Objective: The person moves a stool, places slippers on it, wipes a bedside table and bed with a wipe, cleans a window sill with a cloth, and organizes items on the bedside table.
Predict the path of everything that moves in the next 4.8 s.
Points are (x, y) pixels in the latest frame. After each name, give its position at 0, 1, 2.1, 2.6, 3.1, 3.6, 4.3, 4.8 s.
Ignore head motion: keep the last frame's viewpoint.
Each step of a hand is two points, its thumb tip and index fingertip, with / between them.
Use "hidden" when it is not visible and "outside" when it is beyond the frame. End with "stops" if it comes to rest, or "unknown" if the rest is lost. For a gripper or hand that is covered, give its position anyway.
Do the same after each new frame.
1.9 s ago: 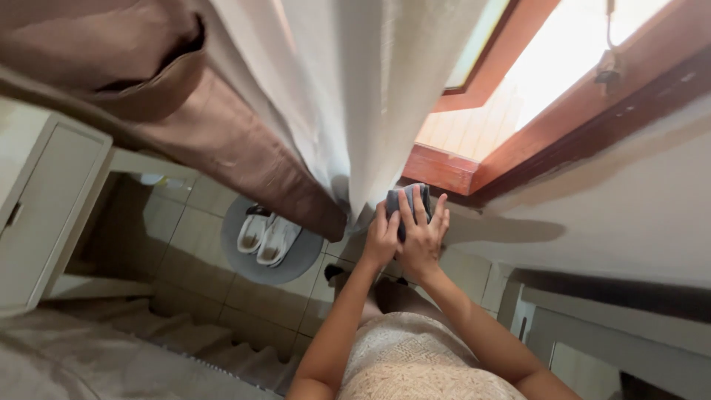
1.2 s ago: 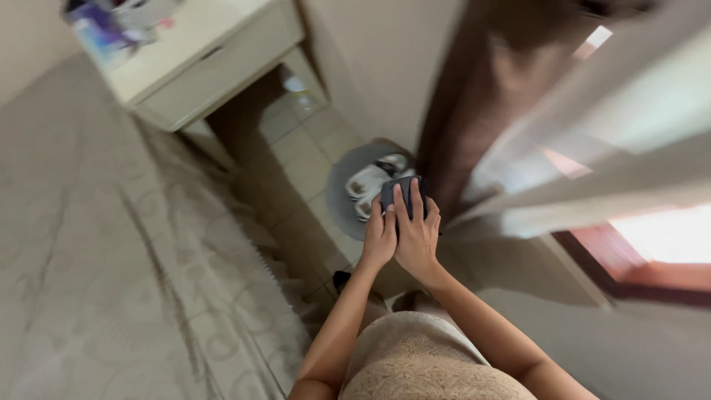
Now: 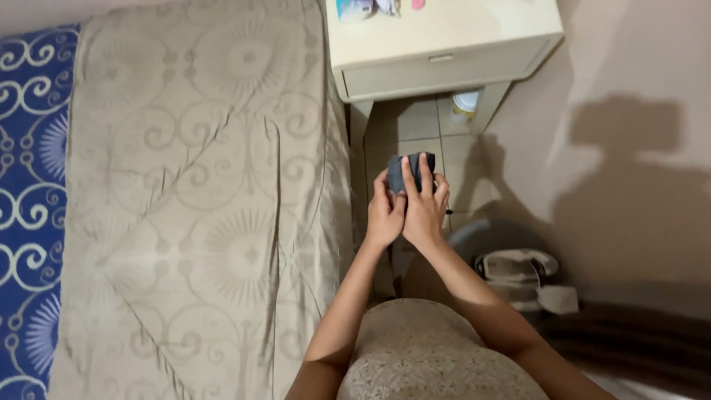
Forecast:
dark grey cloth: (410, 173) (450, 43) (505, 41) (519, 39) (481, 31) (483, 43) stops
left hand: (404, 193)/(391, 170) (432, 35)/(433, 5) (446, 11)/outside (455, 6)/outside (461, 7)/outside outside outside outside
right hand: (395, 192)/(405, 160) (439, 21)/outside outside outside outside outside outside outside

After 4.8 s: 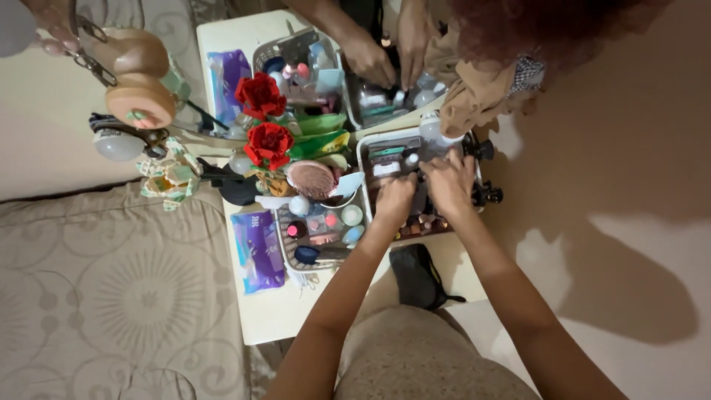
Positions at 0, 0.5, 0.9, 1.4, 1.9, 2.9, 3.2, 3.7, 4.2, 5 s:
pink-capped cosmetic tube: (460, 217) (460, 217) (460, 217) (460, 217) hidden hidden hidden hidden hidden (473, 188)
left hand: (404, 189)/(412, 182) (400, 188)/(406, 183) (429, 178)/(432, 159) (434, 201)/(432, 196) (433, 197)/(433, 200) (456, 206)/(460, 199) (469, 210)/(473, 205) (469, 209)/(467, 211) (470, 207)/(470, 207) (475, 190)/(480, 177)
right hand: (415, 170)/(422, 168) (441, 175)/(438, 155) (445, 179)/(448, 152) (457, 186)/(452, 164) (462, 204)/(459, 199) (480, 196)/(478, 188) (469, 233)/(470, 223) (460, 225)/(463, 222) (454, 229)/(454, 210) (439, 217)/(451, 195)

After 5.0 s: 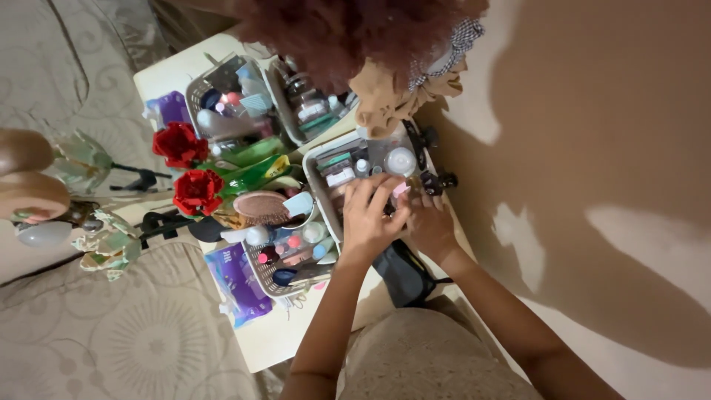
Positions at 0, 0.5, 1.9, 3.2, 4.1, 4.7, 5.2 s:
pink-capped cosmetic tube: (400, 191) (394, 182) (398, 171) (428, 201) (424, 205) hidden hidden
left hand: (402, 193)/(402, 180) (397, 185)/(399, 171) (400, 174)/(401, 163) (424, 202)/(422, 196) (395, 215)/(389, 195) (405, 185)/(414, 183) (403, 187)/(409, 184)
right hand: (397, 216)/(404, 192) (396, 212)/(397, 190) (393, 214)/(403, 178) (427, 219)/(427, 213) (420, 210)/(424, 202) (411, 207)/(421, 208) (411, 208)/(422, 205)

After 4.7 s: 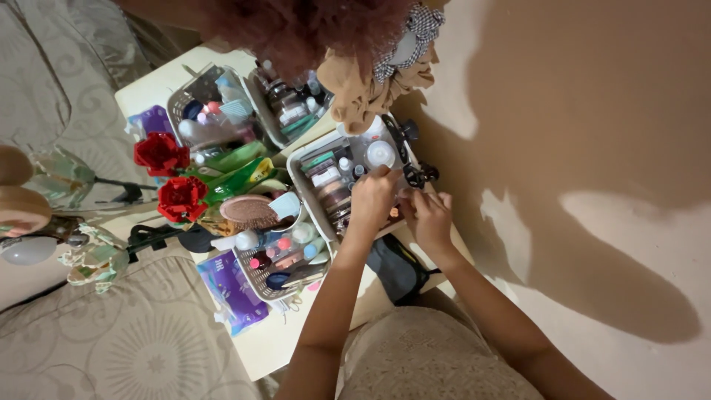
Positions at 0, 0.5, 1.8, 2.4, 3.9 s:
left hand: (390, 178)/(398, 176) (388, 181)/(394, 177) (373, 180)/(378, 185) (385, 185)/(386, 182) (376, 222)/(370, 212)
right hand: (397, 199)/(407, 200) (397, 200)/(407, 196) (399, 171)/(398, 168) (398, 173)/(398, 167) (387, 215)/(380, 213)

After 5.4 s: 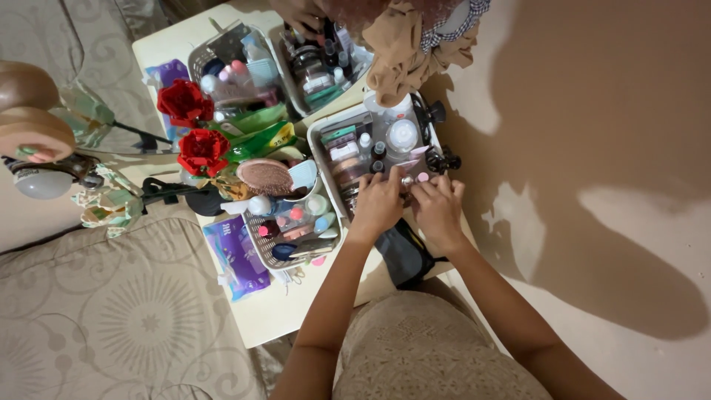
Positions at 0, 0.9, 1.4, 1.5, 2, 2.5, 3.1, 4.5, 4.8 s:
light blue comb: (302, 174) (302, 174) (302, 174) (302, 174) (302, 174) (302, 174) (282, 176) hidden hidden
left hand: (401, 202)/(400, 179) (369, 195)/(374, 180) (350, 214)/(355, 195) (350, 213)/(355, 197) (339, 213)/(343, 197) (275, 223)/(269, 209) (265, 196)/(247, 172) (263, 218)/(250, 200) (255, 220)/(240, 205)
right hand: (412, 196)/(410, 193) (399, 199)/(388, 190) (374, 172)/(371, 158) (372, 172)/(370, 158) (372, 174)/(370, 161) (316, 173)/(302, 154) (286, 182)/(276, 172) (283, 184)/(256, 152) (284, 187)/(254, 154)

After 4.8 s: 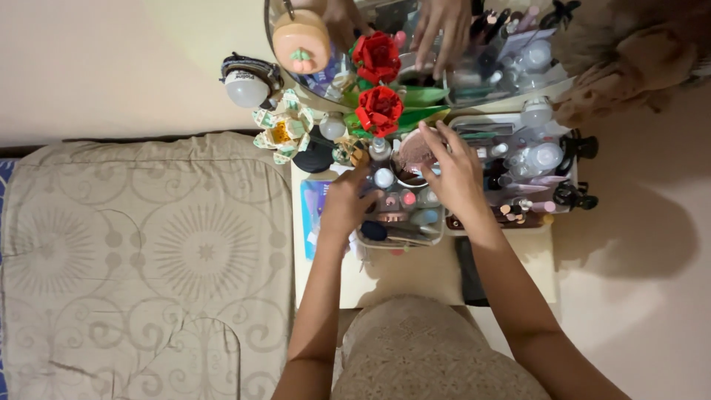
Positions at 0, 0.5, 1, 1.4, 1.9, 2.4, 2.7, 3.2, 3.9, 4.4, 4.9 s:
left hand: (382, 191)/(371, 171) (371, 213)/(367, 200) (366, 207)/(365, 197) (368, 203)/(365, 197) (368, 219)/(366, 220) (367, 221)/(371, 224) (368, 223)/(367, 224) (385, 240)/(371, 218) (377, 226)/(370, 217) (380, 240)/(369, 217) (376, 237)/(368, 222)
right hand: (424, 168)/(421, 127) (379, 192)/(372, 168) (402, 193)/(394, 176) (407, 208)/(398, 201) (391, 219)/(389, 214) (388, 251)/(394, 236) (403, 251)/(403, 235) (412, 241)/(405, 228) (403, 246)/(392, 234) (409, 245)/(401, 229) (423, 240)/(413, 226)

